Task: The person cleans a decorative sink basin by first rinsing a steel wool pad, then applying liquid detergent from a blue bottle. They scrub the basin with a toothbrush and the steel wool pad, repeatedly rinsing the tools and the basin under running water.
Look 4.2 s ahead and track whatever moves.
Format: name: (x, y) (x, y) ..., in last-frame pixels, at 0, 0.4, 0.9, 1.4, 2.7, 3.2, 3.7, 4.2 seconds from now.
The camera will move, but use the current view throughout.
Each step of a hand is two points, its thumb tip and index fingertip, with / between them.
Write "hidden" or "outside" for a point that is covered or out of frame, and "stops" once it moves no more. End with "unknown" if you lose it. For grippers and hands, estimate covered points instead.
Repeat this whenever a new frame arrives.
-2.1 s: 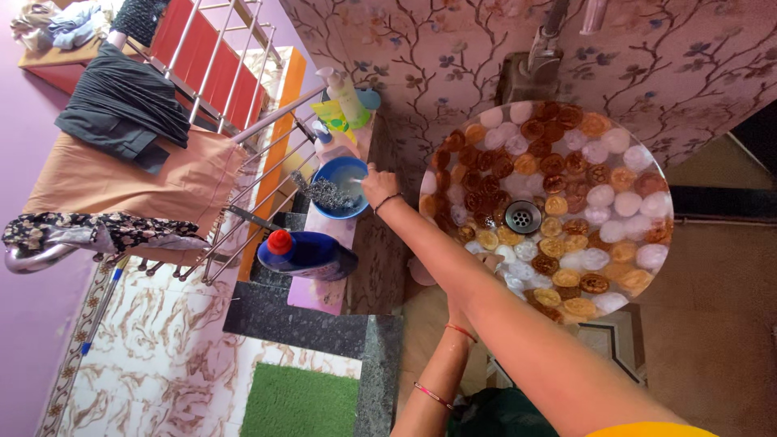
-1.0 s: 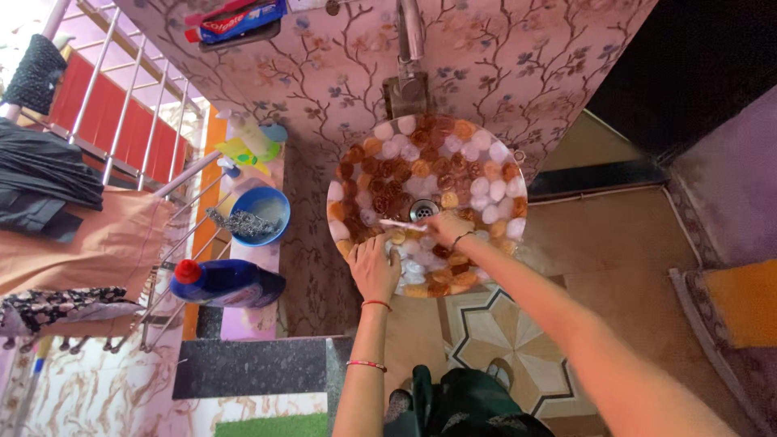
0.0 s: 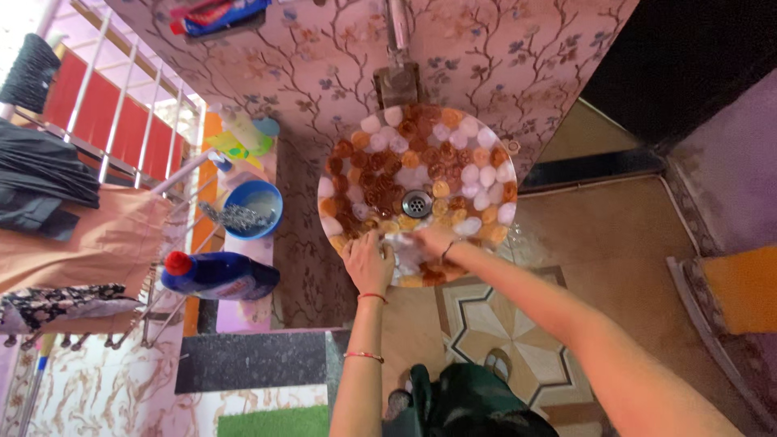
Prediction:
white and pink toothbrush: (401, 237) (426, 190) (420, 214) (397, 201) hidden hidden (401, 217) (350, 251)
left hand: (387, 243)/(382, 234) (388, 241)/(380, 238) (388, 239)/(382, 233) (407, 227)/(402, 223) (313, 215)/(309, 205) (366, 233)/(362, 237) (382, 239)/(383, 224) (338, 273)/(329, 253)
right hand: (424, 233)/(414, 228) (443, 207)/(449, 210) (448, 214)/(442, 206) (409, 229)/(403, 214) (471, 205)/(464, 194) (472, 215)/(465, 202) (444, 213)/(436, 193) (375, 242)/(366, 240)

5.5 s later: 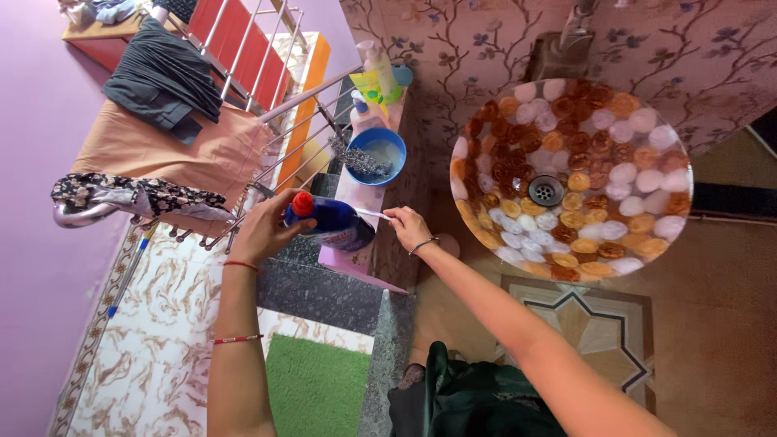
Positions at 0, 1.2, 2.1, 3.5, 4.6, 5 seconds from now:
steel wool pad: (359, 160) (343, 155) (371, 157) (546, 151) (613, 231) (608, 241)
left hand: (317, 224)/(303, 197) (366, 156)/(368, 154) (365, 165)/(367, 152) (523, 163)/(516, 146) (571, 225)/(591, 215) (576, 226)/(581, 214)
right hand: (392, 219)/(386, 212) (401, 182)/(398, 156) (387, 179)/(388, 168) (641, 168)/(654, 140) (656, 194)/(682, 154) (654, 199)/(683, 154)

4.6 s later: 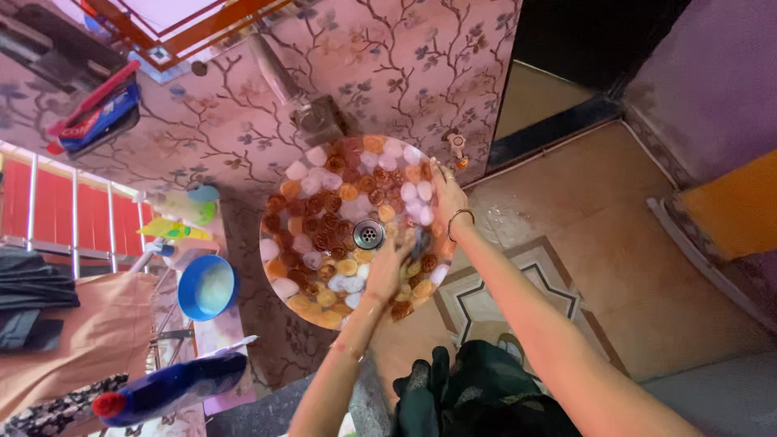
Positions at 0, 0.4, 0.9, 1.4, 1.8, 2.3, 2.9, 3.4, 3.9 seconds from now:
steel wool pad: (419, 243) (421, 252) (358, 269) (358, 245) (344, 250) (400, 249) (410, 252) (360, 284) (340, 284)
left hand: (393, 251)/(401, 235) (396, 250)/(396, 238) (373, 274)/(368, 270) (379, 265)/(376, 262) (372, 257)/(373, 260) (405, 251)/(396, 238) (409, 281)/(410, 254) (360, 289)/(373, 274) (352, 291)/(354, 279)
right hand: (437, 191)/(429, 155) (438, 196)/(429, 155) (436, 194)/(433, 152) (436, 185)/(437, 158) (437, 197)/(434, 160) (431, 198)/(424, 167) (433, 198)/(424, 174) stops

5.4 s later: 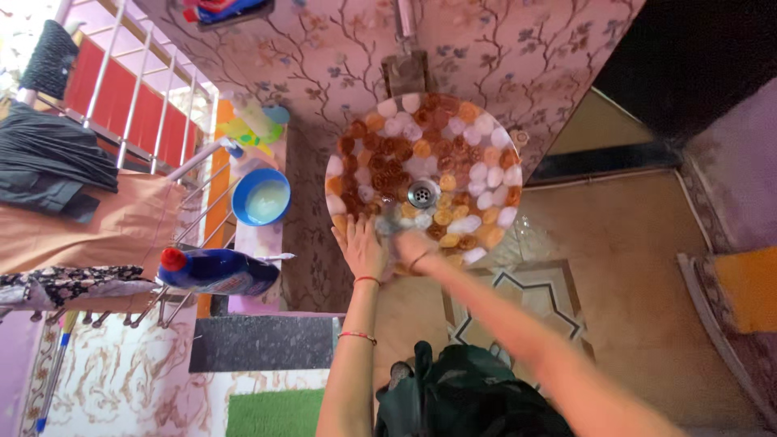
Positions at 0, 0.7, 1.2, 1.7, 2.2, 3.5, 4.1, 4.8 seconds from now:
steel wool pad: (388, 226) (468, 171) (465, 170) (458, 176) (456, 170) (413, 188) (433, 182) (389, 208)
left hand: (376, 224)/(372, 206) (371, 231)/(365, 218) (374, 231)/(368, 214) (377, 231)/(374, 217) (384, 232)/(378, 217) (388, 230)/(383, 215) stops
right hand: (403, 242)/(398, 233) (460, 227)/(478, 198) (471, 225)/(470, 197) (460, 229)/(464, 200) (467, 225)/(461, 203) (428, 201)/(417, 192) (429, 193)/(430, 191) (409, 217)/(405, 210)

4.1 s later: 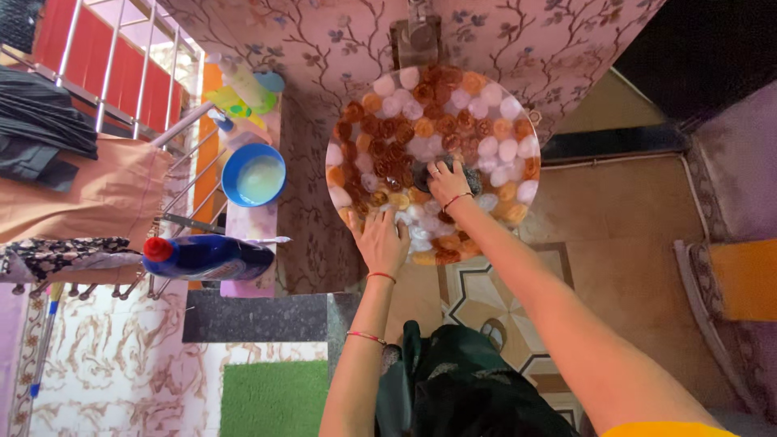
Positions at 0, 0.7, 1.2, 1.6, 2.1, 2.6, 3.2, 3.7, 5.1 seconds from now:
steel wool pad: (443, 174) (395, 199) (402, 192) (396, 202) (277, 159) (263, 169) (252, 185) (243, 185) (327, 180)
left hand: (400, 225)/(395, 212) (399, 225)/(399, 212) (397, 225)/(393, 207) (393, 227)/(389, 203) (355, 231)/(341, 207) (315, 244)/(303, 228) (321, 252)/(309, 236) (322, 256)/(307, 240) (329, 191)/(321, 178)
right hand: (439, 186)/(439, 183) (416, 210)/(412, 202) (401, 208)/(402, 202) (412, 220)/(401, 214) (291, 170)/(287, 163) (267, 191)/(260, 173) (267, 216)/(247, 198) (255, 196)/(248, 196) (355, 206)/(337, 183)

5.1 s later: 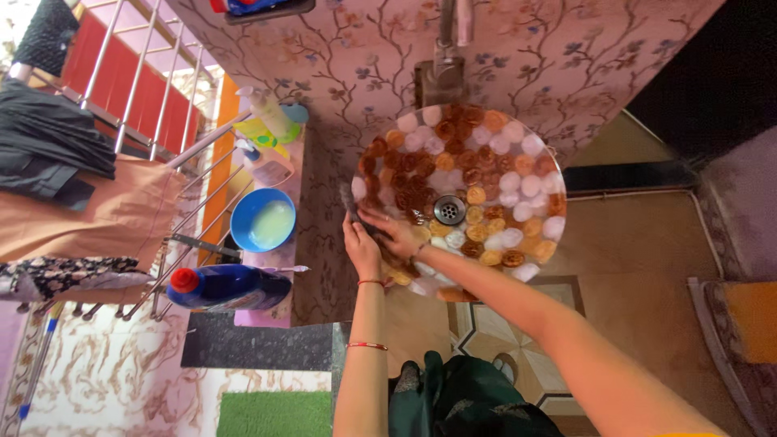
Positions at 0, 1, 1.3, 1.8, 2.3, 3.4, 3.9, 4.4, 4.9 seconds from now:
steel wool pad: (352, 208) (373, 126) (376, 125) (483, 125) (481, 135) (443, 208) (447, 211) (483, 222) (501, 235)
left hand: (355, 219)/(347, 206) (374, 227)/(364, 196) (373, 225)/(367, 195) (376, 227)/(372, 194) (374, 226)/(370, 193) (447, 236)/(448, 228) (457, 225)/(451, 219) (477, 255)/(487, 242) (495, 264)/(495, 248)
right hand: (378, 234)/(361, 211) (402, 157)/(377, 135) (397, 154)/(373, 128) (468, 146)/(465, 119) (464, 175)/(459, 141) (514, 223)/(511, 200) (516, 224)/(514, 200) stops

